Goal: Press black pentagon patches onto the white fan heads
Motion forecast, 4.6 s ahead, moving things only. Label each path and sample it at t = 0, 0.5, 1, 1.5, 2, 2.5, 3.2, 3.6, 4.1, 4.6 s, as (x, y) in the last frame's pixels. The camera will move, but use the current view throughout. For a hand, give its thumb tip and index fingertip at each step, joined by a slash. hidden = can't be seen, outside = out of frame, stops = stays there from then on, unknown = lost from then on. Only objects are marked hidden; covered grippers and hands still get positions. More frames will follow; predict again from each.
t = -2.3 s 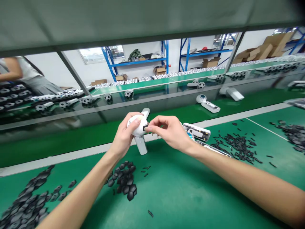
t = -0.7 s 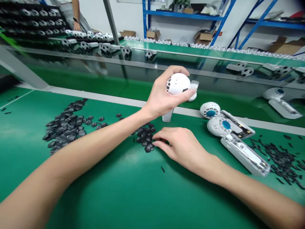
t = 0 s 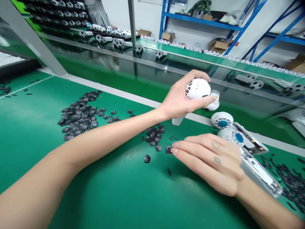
white handheld fan with round head: (193, 97) (192, 96) (186, 99) (202, 106) (209, 109) (203, 114) (210, 114) (183, 96) (183, 96) (197, 73)
black pentagon patch: (169, 150) (178, 147) (231, 99) (226, 119) (223, 112) (224, 116) (227, 121) (192, 93) (194, 91) hidden
left hand: (218, 99)/(209, 85) (216, 99)/(207, 86) (210, 78)/(196, 84) (213, 89)/(209, 96) (212, 102)/(219, 106) (216, 120)/(217, 121) (240, 105)/(225, 120) (208, 67)/(188, 83) (208, 76)/(185, 94) (200, 84)/(200, 68)
right hand: (183, 154)/(171, 155) (197, 157)/(179, 160) (233, 101)/(232, 102) (246, 119)/(232, 127) (222, 117)/(218, 121) (220, 136)/(219, 126) (220, 119)/(229, 121) (162, 148)/(163, 147) (174, 151)/(165, 157) (212, 113)/(206, 116)

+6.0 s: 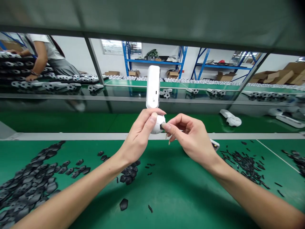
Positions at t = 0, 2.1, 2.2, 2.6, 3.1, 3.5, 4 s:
white handheld fan with round head: (153, 103) (143, 104) (139, 103) (141, 103) (157, 110) (161, 111) (172, 126)
black pentagon patch: (124, 204) hidden hidden (164, 125) (159, 130) hidden hidden
left hand: (156, 115)/(164, 117) (146, 108)/(150, 105) (148, 111)/(150, 110) (153, 110)/(149, 106) (156, 120)/(156, 122) (160, 124)/(154, 124) (175, 140)/(160, 129)

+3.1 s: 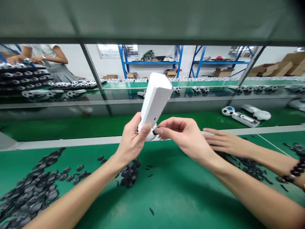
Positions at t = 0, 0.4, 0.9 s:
white handheld fan with round head: (152, 111) (156, 113) (168, 127)
left hand: (151, 123)/(153, 123) (155, 126)/(151, 126) (170, 142)/(157, 131)
right hand: (151, 130)/(157, 131) (149, 131)/(159, 133) (150, 147)/(155, 138)

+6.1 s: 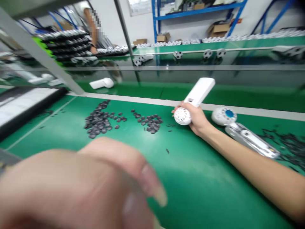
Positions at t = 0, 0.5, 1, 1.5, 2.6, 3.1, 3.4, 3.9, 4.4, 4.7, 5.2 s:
white handheld fan with round head: (192, 101) (194, 100) (195, 88) (156, 125) (135, 125) (133, 115) (130, 112) (138, 131) (138, 132) (151, 143) (151, 150)
black pentagon patch: hidden hidden hidden hidden hidden hidden hidden hidden (155, 131) (151, 128) (150, 135)
right hand: (179, 104)/(178, 107) (179, 102)/(178, 107) (180, 99)/(183, 103) (173, 117)/(164, 115) (165, 107)/(165, 105) (173, 103)/(173, 102) (161, 125)/(158, 125) (158, 129)/(158, 129) (164, 133)/(158, 138) (159, 127)/(151, 134) (151, 135)/(153, 136)

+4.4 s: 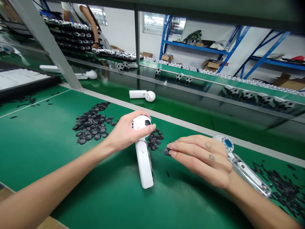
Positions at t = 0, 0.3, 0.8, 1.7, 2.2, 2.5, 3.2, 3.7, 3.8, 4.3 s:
white handheld fan with round head: (142, 148) (155, 163) (154, 171) (155, 181) (151, 178) (146, 175) (140, 175) (142, 177) (141, 177) (144, 181)
black pentagon patch: (167, 151) (163, 148) (156, 153) hidden hidden (150, 159) (148, 160) (151, 164) (150, 163) hidden
left hand: (157, 126)/(150, 123) (166, 139)/(153, 134) (162, 142)/(157, 144) (159, 144)/(156, 152) (159, 146)/(156, 155) (156, 140)/(155, 151) (156, 131)/(157, 154) (158, 138)/(158, 156) (158, 140)/(159, 157) (160, 141)/(160, 157)
right hand: (178, 157)/(170, 161) (173, 147)/(163, 155) (157, 153)/(159, 155) (147, 162)/(162, 157) (148, 160)/(160, 160) (145, 158)/(157, 159) (144, 165)/(143, 138) (143, 167)/(141, 145) (143, 167)/(141, 147) (140, 166)/(143, 150)

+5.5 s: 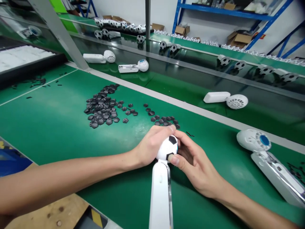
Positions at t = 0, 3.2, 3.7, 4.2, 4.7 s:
white handheld fan with round head: (162, 174) hidden (237, 90) stops
white handheld fan with round head: (271, 164) (271, 164) (288, 151) (198, 78) (161, 129)

